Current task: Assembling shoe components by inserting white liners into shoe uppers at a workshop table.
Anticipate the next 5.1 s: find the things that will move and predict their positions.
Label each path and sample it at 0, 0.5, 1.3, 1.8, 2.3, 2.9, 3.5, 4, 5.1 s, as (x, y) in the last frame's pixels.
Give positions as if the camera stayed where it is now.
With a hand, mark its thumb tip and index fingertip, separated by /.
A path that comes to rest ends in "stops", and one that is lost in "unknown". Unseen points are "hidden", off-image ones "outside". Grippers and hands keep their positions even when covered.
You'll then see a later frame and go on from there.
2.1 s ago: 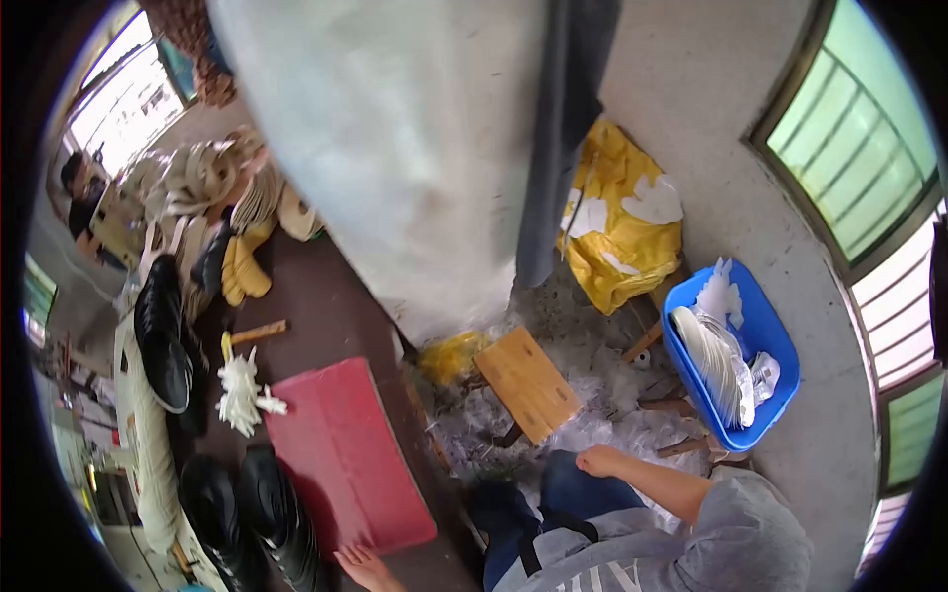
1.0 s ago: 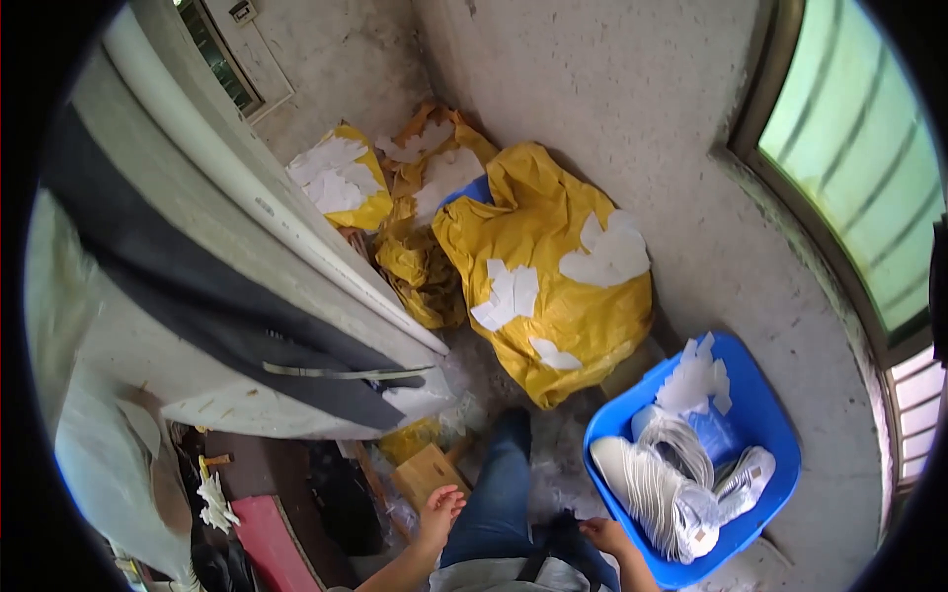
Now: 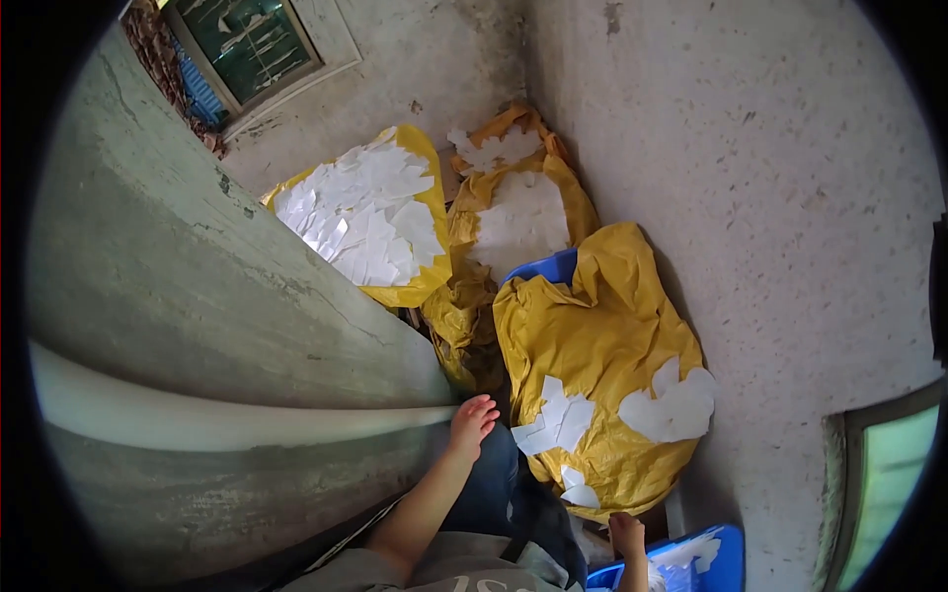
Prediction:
left hand: (485, 406)/(485, 398) (481, 319)/(481, 318) (488, 295)/(491, 303) (489, 299)/(491, 303) (487, 305)/(489, 307) (498, 332)/(498, 330) (497, 362)/(496, 361) (493, 374)/(493, 372) (466, 385)/(469, 381)
right hand: (609, 522)/(611, 519) (577, 332)/(577, 332) (511, 264)/(510, 270) (511, 253)/(509, 256) (503, 268)/(500, 264) (575, 437)/(572, 439) (558, 483)/(554, 484) (573, 504)/(569, 503) (571, 519)/(565, 520)

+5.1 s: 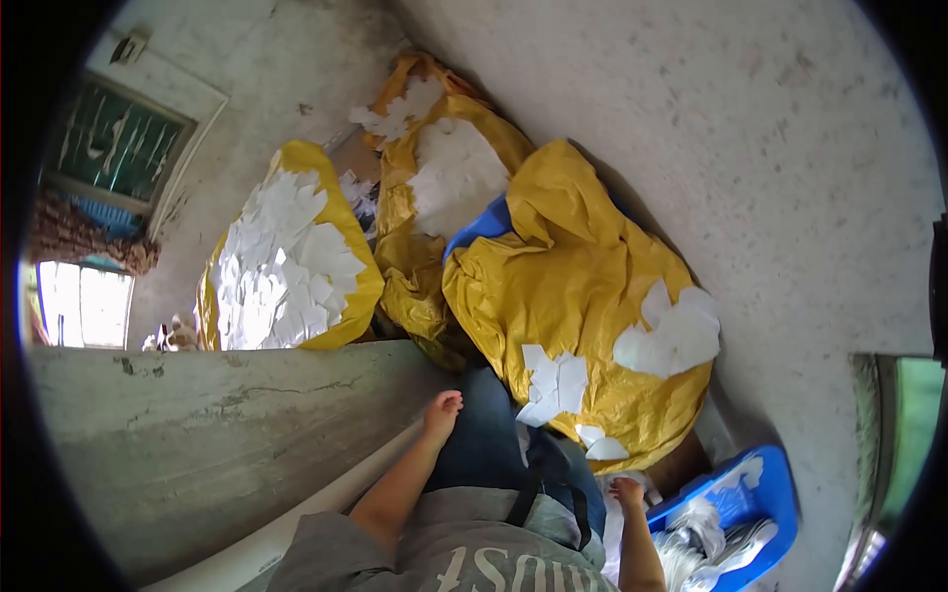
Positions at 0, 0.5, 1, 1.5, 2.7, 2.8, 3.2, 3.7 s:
left hand: (456, 402)/(458, 395) (395, 296)/(395, 286) (361, 285)/(364, 277) (360, 416)/(377, 427) (392, 374)/(404, 382) (384, 357)/(396, 364) (318, 262)/(332, 262) (340, 191)/(348, 195)
right hand: (618, 481)/(613, 481) (609, 437)/(606, 435) outside outside outside outside outside (439, 62)/(448, 59)

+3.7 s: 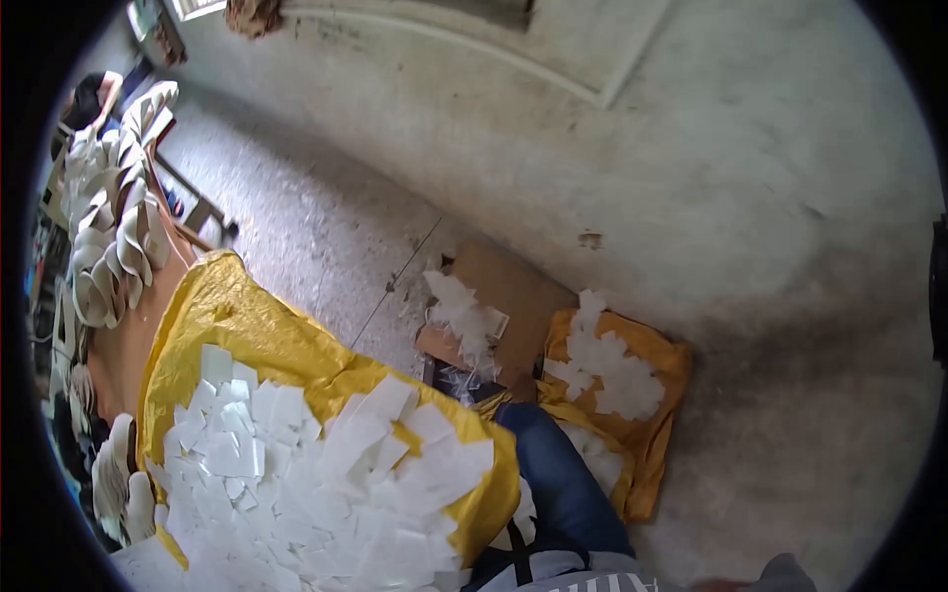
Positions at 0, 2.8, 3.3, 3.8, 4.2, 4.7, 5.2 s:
large stack of white liners: hidden (341, 353) (341, 353) (341, 353) (341, 353) (341, 353) (314, 359)
left hand: (467, 487)/(466, 499) (338, 485)/(333, 496) (355, 481)/(351, 493) (356, 481)/(350, 496) (369, 447)/(357, 458) (371, 448)/(373, 466) (377, 452)/(380, 467)
right hand: (664, 525)/(669, 522) (343, 329)/(341, 329) (340, 317)/(338, 319) (337, 333)/(328, 339) (322, 333)/(320, 333) (367, 361)/(348, 373) (313, 353)/(322, 355)

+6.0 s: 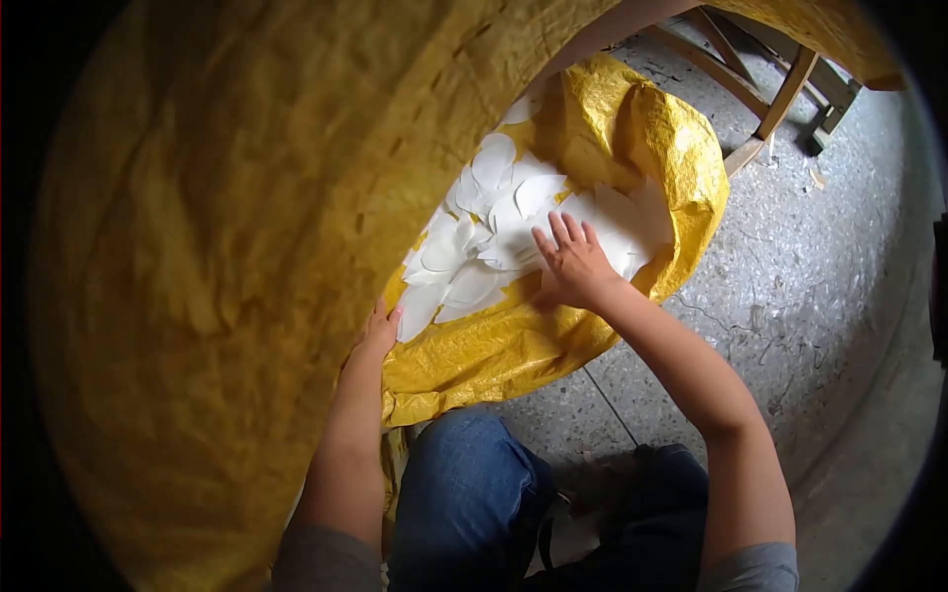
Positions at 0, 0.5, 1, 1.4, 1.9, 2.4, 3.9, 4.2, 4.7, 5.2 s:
yellow woven sack: (555, 252) (555, 252) (555, 252) (555, 252) (555, 252) (555, 252) (573, 310) (586, 304) (582, 281) (582, 281)
large stack of white liners: (622, 229) (622, 229) (622, 229) (622, 229) (622, 229) (622, 229) (623, 234) (665, 187) (613, 233) (613, 233)
right hand: (541, 275)/(550, 228) (535, 264)/(531, 243) (498, 288)/(482, 248) (459, 278)/(455, 269) (443, 287)/(441, 236) (418, 291)/(424, 283) (637, 201)/(629, 213) (724, 135)/(712, 150) (530, 323)/(548, 296) (474, 380)/(466, 349)

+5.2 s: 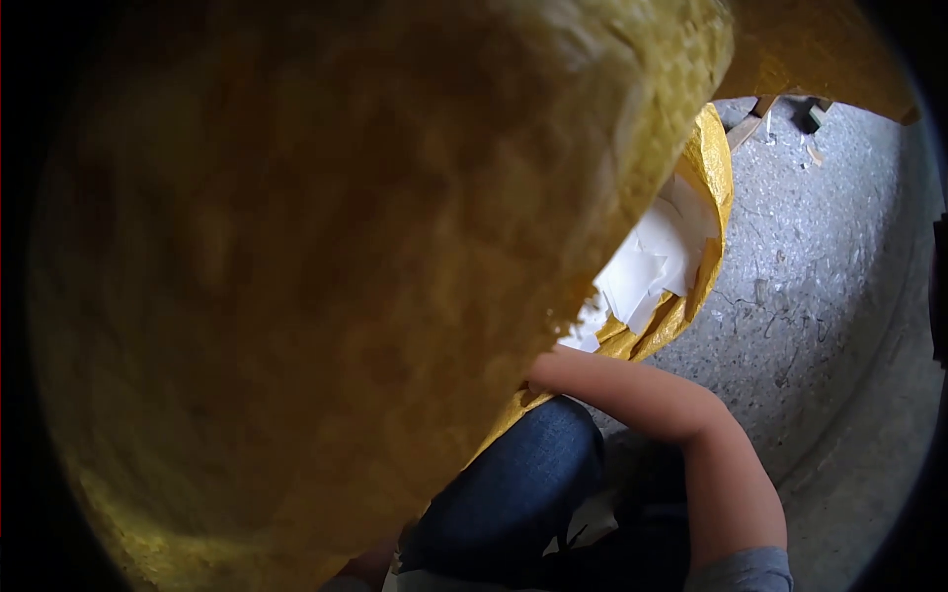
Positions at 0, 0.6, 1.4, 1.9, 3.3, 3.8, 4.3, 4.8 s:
large stack of white liners: (655, 259) (573, 254) (604, 283) (612, 282) hidden hidden hidden hidden
left hand: (444, 431)/(385, 385) (394, 433)/(349, 386) (439, 419)/(411, 398) (432, 421)/(402, 394) (441, 453)/(426, 419) (537, 482)/(548, 445) (514, 379)/(503, 330) (399, 272)/(394, 232)
right hand: (498, 373)/(484, 342) (539, 305)/(530, 282) (560, 320)/(547, 264) (556, 354)/(525, 302) unknown

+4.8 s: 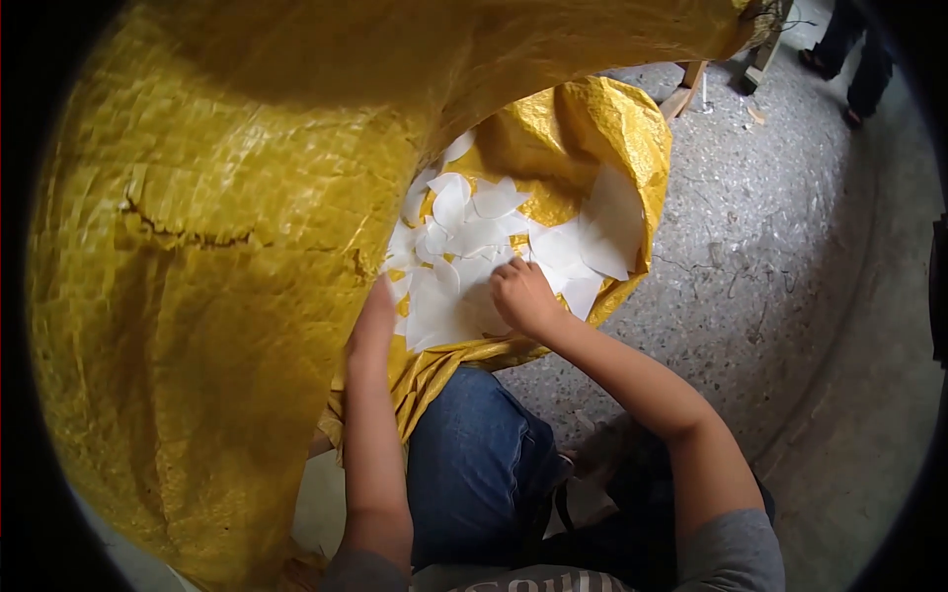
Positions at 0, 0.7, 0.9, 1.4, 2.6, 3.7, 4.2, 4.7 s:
yellow woven sack: (511, 229) (511, 229) (509, 236) (498, 216) (475, 237) (467, 228) (480, 235) (531, 243)
small bunch of white liners: (570, 259) (570, 259) (570, 259) (570, 259) (570, 259) (570, 259) (576, 240) hidden
left hand: (379, 288)/(370, 254) (374, 297)/(353, 282) (398, 288)/(376, 274) (402, 226)/(384, 214) (344, 226)/(342, 229) (412, 240)/(395, 205) (428, 253)/(402, 210) (446, 253)/(423, 235)
right hand: (494, 299)/(494, 289) (454, 204)/(456, 191) (452, 206)/(458, 200) (450, 209)/(447, 207) (414, 234)/(410, 224) (462, 237)/(456, 236) (598, 293)/(584, 279) unknown

